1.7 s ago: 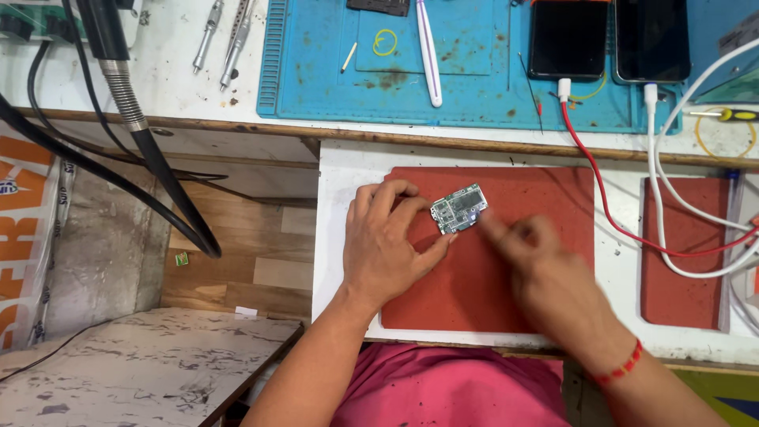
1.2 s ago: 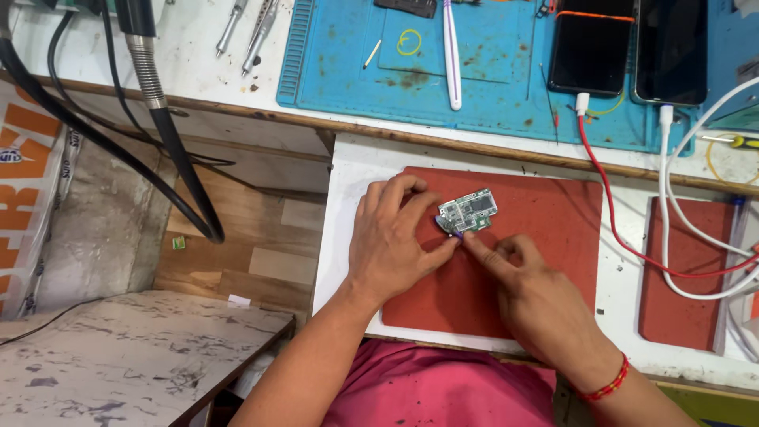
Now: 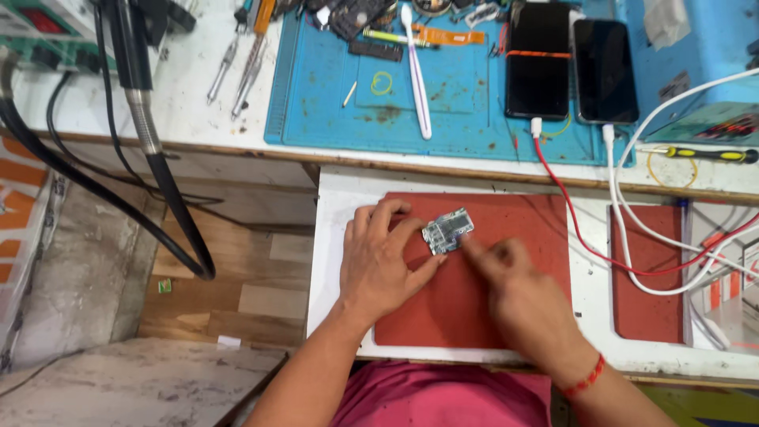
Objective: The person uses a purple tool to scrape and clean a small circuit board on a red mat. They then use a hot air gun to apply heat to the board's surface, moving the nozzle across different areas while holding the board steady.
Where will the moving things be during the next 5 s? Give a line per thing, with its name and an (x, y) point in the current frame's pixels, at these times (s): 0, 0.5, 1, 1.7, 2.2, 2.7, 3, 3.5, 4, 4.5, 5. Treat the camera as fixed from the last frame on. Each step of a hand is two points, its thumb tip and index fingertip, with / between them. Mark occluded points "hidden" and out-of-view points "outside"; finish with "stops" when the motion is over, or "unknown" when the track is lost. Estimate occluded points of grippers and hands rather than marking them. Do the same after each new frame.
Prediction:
purple toothbrush: hidden (463, 223) (459, 235) (453, 250) (448, 256) (462, 237) (472, 224) (454, 241) (446, 249) (461, 230) (482, 230)
right hand: (500, 281)/(469, 237) (498, 263)/(471, 224) (502, 279)/(464, 233) (500, 296)/(459, 246) (504, 305)/(459, 251) (494, 285)/(451, 243) (499, 261)/(479, 222) (497, 287)/(463, 244) (493, 290)/(451, 245) (501, 270)/(470, 229) (512, 273)/(492, 228)

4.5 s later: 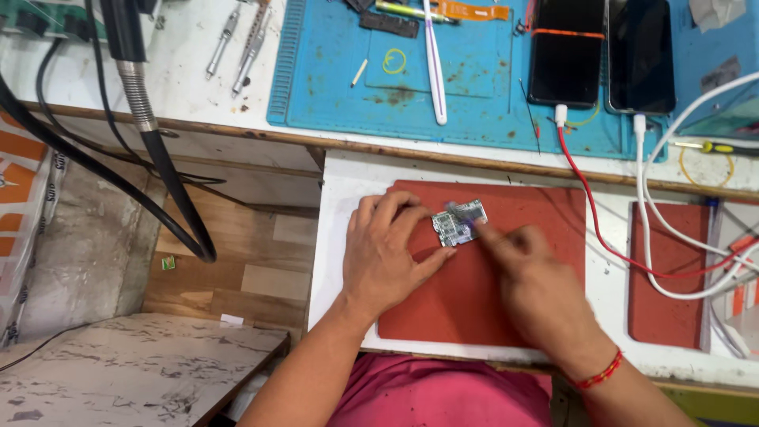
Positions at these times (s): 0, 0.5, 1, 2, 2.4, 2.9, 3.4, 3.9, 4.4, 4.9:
small green circuit board: (459, 223) (458, 225) (460, 224) (454, 233) (476, 235) (476, 235) (458, 235) (467, 232) stops
purple toothbrush: (470, 223) (491, 223) (456, 247) (458, 229) (488, 223) (472, 227) (475, 224) (486, 221) (481, 226) hidden
left hand: (449, 254)/(429, 216) (447, 253)/(430, 220) (444, 255)/(429, 220) (440, 263)/(425, 227) (545, 360)/(513, 302) (597, 382)/(571, 319) (459, 255)/(444, 215) (453, 257)/(441, 218) (454, 264)/(436, 228) (454, 262)/(437, 230)
right hand: (509, 266)/(479, 223) (521, 269)/(501, 222) (501, 286)/(463, 242) (495, 272)/(467, 231) (523, 258)/(496, 227) (500, 259)/(479, 229) (508, 263)/(483, 226) (517, 261)/(496, 223) (517, 272)/(489, 229) (518, 284)/(473, 239)

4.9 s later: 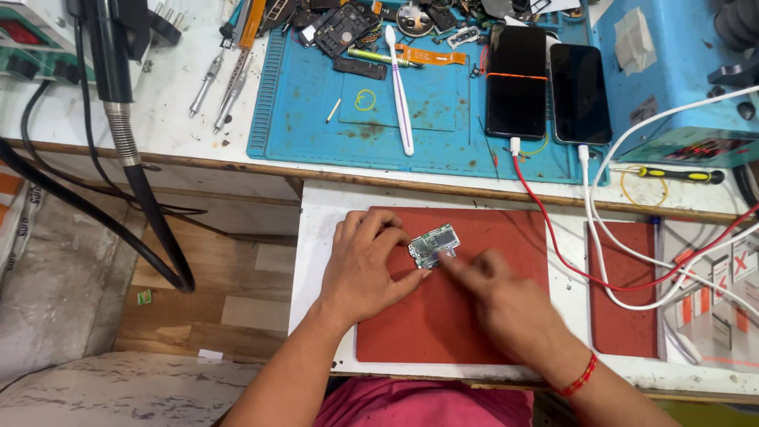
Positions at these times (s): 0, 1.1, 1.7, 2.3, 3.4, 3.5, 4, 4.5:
small green circuit board: (434, 247) (436, 251) (440, 247) (440, 247) (425, 258) (424, 258) (423, 256) (430, 261)
purple toothbrush: hidden (448, 253) (441, 260) (427, 284) (404, 278) (410, 284) (403, 263) (417, 275)
left hand: (424, 273)/(406, 243) (419, 273)/(412, 235) (448, 279)/(435, 255) (417, 299)/(433, 281) (392, 305)/(395, 279) (384, 304)/(389, 279) (382, 299)/(387, 264) (393, 306)/(407, 269)
right hand: (484, 292)/(441, 251) (484, 293)/(451, 247) (454, 287)/(452, 260) (455, 268)/(436, 253) (445, 265)/(440, 238) (445, 266)/(440, 238) (447, 264)/(439, 234) (450, 271)/(445, 237)

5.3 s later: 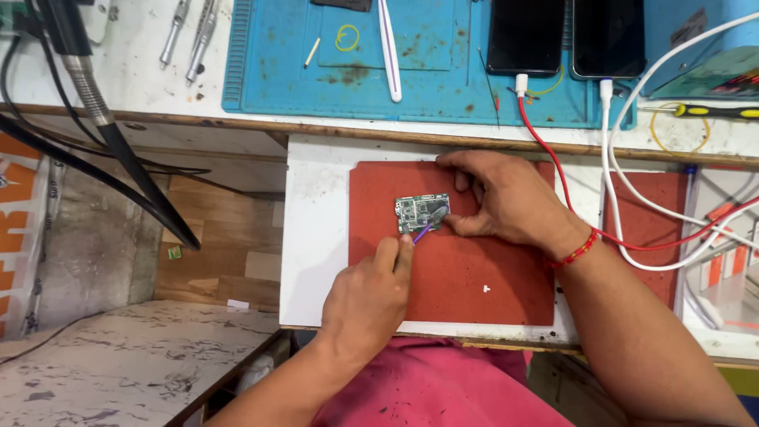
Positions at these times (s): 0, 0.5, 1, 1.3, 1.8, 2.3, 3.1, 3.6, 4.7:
purple toothbrush: (416, 237) (413, 216) (405, 219) (408, 239) (390, 227) (378, 222) (404, 236) (398, 227) (400, 228)
left hand: (390, 266)/(402, 229) (385, 256)/(397, 222) (383, 261)/(393, 230) (374, 267)/(391, 232) (379, 244)/(380, 233) (377, 246)/(377, 239) (380, 250)/(388, 234) (383, 239)/(383, 230) (386, 248)/(383, 239)
right hand: (449, 224)/(439, 162) (449, 220)/(438, 161) (448, 213)/(437, 176) (447, 216)/(436, 183) (438, 221)/(429, 182) (444, 220)/(425, 181) (442, 217)/(428, 178) (442, 217)/(428, 177) (442, 214)/(422, 177)

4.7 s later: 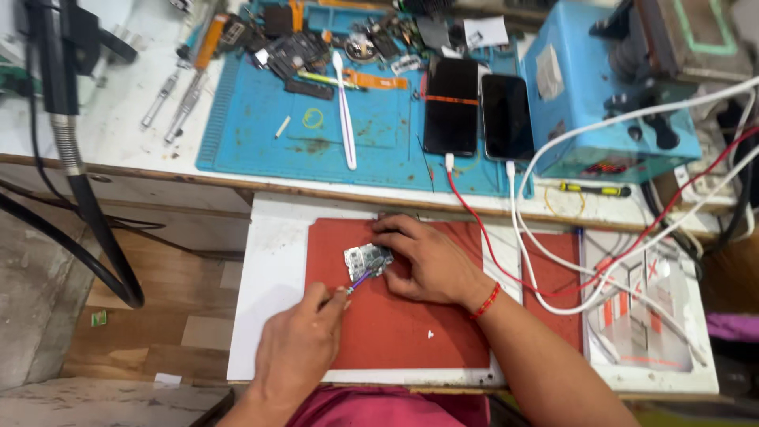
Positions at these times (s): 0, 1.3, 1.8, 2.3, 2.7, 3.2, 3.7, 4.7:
purple toothbrush: (353, 286) (344, 296) (336, 283) (332, 271) (333, 271) (339, 279) (349, 292) (332, 259)
left hand: (340, 304)/(337, 296) (329, 306)/(326, 300) (326, 299)/(325, 289) (326, 298)/(326, 289) (328, 295)/(328, 286) (333, 297)/(335, 289) (331, 300)/(330, 296) (331, 284)/(329, 281)

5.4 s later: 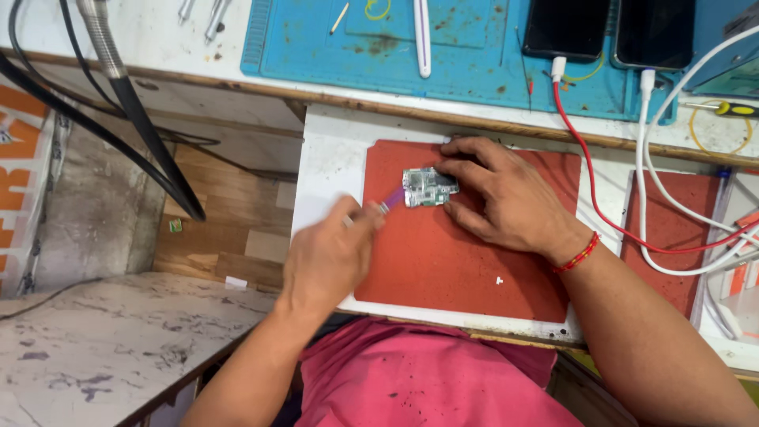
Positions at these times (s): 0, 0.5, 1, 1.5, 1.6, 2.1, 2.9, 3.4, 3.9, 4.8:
small green circuit board: (429, 186) (430, 187) (426, 188) (427, 191) (427, 192) (424, 188) (446, 201) (409, 239) (443, 213) (434, 203)
purple toothbrush: (388, 204) (396, 216) (396, 212) (378, 202) (393, 217) (339, 200) (458, 219) (474, 227) (481, 210) (547, 207)
left hand: (381, 229)/(381, 218) (383, 228)/(383, 215) (382, 226)/(381, 215) (373, 226)/(372, 211) (380, 233)/(379, 216) (349, 210)/(358, 199) (446, 227)/(421, 191) (426, 251)/(404, 206) (442, 241)/(420, 195) outside
right hand: (453, 207)/(440, 165) (455, 206)/(441, 167) (458, 203)/(439, 166) (460, 202)/(440, 169) (458, 202)/(438, 169) (441, 205)/(438, 164) (499, 274)/(471, 220) (515, 280)/(485, 217) (513, 265)/(488, 233) (518, 260)/(535, 230)

